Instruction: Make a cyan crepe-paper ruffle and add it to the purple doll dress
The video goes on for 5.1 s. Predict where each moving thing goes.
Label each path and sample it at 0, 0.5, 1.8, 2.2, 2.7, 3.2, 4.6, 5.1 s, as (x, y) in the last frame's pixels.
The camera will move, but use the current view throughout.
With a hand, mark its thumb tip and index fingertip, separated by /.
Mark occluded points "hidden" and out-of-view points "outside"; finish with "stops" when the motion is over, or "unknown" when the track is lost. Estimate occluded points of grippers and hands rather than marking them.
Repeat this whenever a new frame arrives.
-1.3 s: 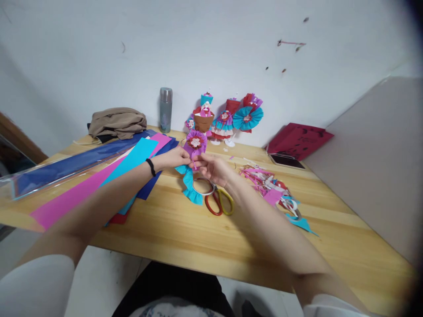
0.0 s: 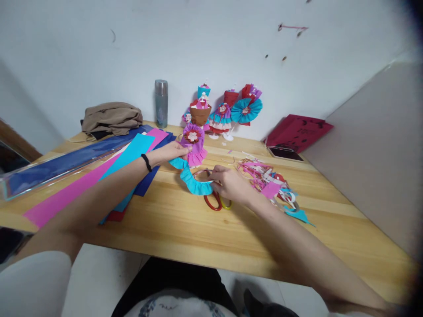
cyan crepe-paper ruffle: (189, 180) (194, 161) (191, 155) (193, 154) (191, 154) stops
thin white tape roll: (204, 176) (218, 151) hidden hidden hidden hidden hidden hidden
left hand: (195, 150)/(184, 161) (194, 147)/(182, 156) (182, 153)/(177, 149) (175, 150)/(176, 149) (175, 148)/(176, 147) (174, 150)/(178, 142) (180, 139)/(183, 134) (182, 140)/(184, 134)
right hand: (213, 182)/(206, 183) (218, 153)/(221, 156) (211, 150)/(211, 152) stops

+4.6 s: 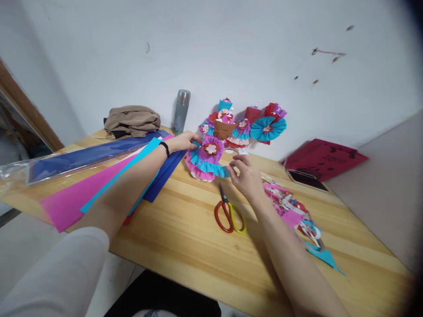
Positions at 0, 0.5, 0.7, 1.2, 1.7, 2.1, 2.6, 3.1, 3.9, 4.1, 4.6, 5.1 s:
right hand: (227, 166)/(227, 168) (228, 165)/(227, 168) (228, 165)/(227, 168) (227, 164)/(226, 166) (228, 162)/(227, 164) (229, 160)/(227, 164) (228, 161)/(227, 164) (228, 161)/(226, 163) (228, 161)/(225, 164) (227, 160)/(224, 164) (223, 162)/(223, 165) (221, 169)/(219, 172)

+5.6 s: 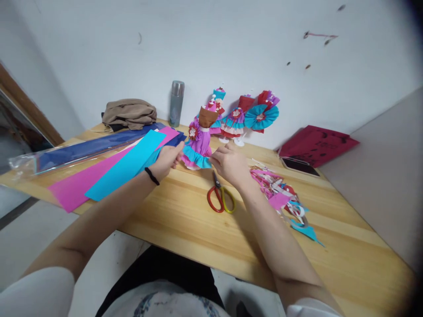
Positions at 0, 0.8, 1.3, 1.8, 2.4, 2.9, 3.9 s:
left hand: (183, 141)/(183, 154) (182, 150)/(182, 157) (174, 149)/(187, 154) (184, 151)/(191, 152) (192, 156)/(194, 151) (197, 157)/(198, 151) (198, 158)/(195, 149)
right hand: (209, 157)/(211, 162) (204, 159)/(204, 163) (205, 159)/(205, 163) (206, 158)/(206, 161) (207, 160)/(206, 162) (208, 147)/(212, 154) (205, 153)/(215, 160)

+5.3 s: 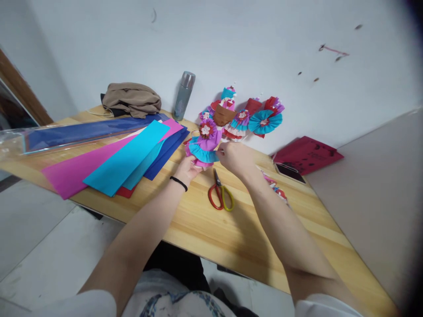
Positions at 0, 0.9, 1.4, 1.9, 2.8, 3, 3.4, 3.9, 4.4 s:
cyan crepe-paper ruffle: (202, 154) (201, 155) (201, 154) (199, 145) (205, 156) (206, 157) (205, 157) stops
thin white tape roll: hidden hidden (223, 158) (210, 154) (231, 159) hidden hidden hidden hidden
right hand: (221, 151)/(221, 154) (223, 151)/(222, 154) (213, 149)/(220, 152) (206, 141)/(215, 147) (226, 156)/(226, 160) (224, 155)/(223, 159) (225, 153)/(223, 157) (227, 152)/(224, 155) (220, 154)/(219, 156)

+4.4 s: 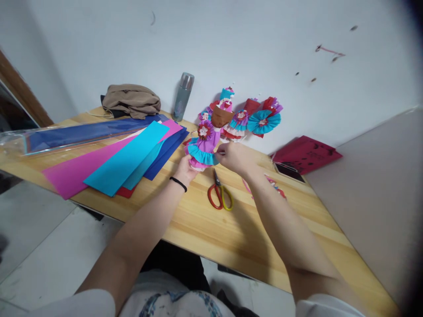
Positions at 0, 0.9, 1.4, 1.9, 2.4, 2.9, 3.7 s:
left hand: (199, 151)/(203, 145) (206, 164)/(202, 160) (207, 165)/(201, 156) (199, 150)/(201, 151) (200, 156)/(198, 152) (196, 150)/(200, 149) (201, 152)/(202, 148)

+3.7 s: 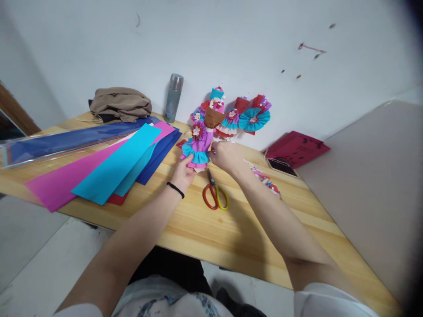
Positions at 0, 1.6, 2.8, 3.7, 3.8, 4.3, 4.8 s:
cyan crepe-paper ruffle: (196, 156) (196, 155) (200, 153) (188, 149) (186, 148) stops
thin white tape roll: hidden (214, 162) (199, 161) stops
red and yellow scissors: (214, 192) (214, 192) (213, 191) (225, 192) (229, 190) (232, 205) (222, 190)
right hand: (212, 151)/(212, 151) (207, 152)/(210, 159) (213, 191)/(212, 184) (225, 195)/(219, 186) (226, 196)/(220, 185) (233, 208)/(218, 197) (233, 203)/(205, 183)

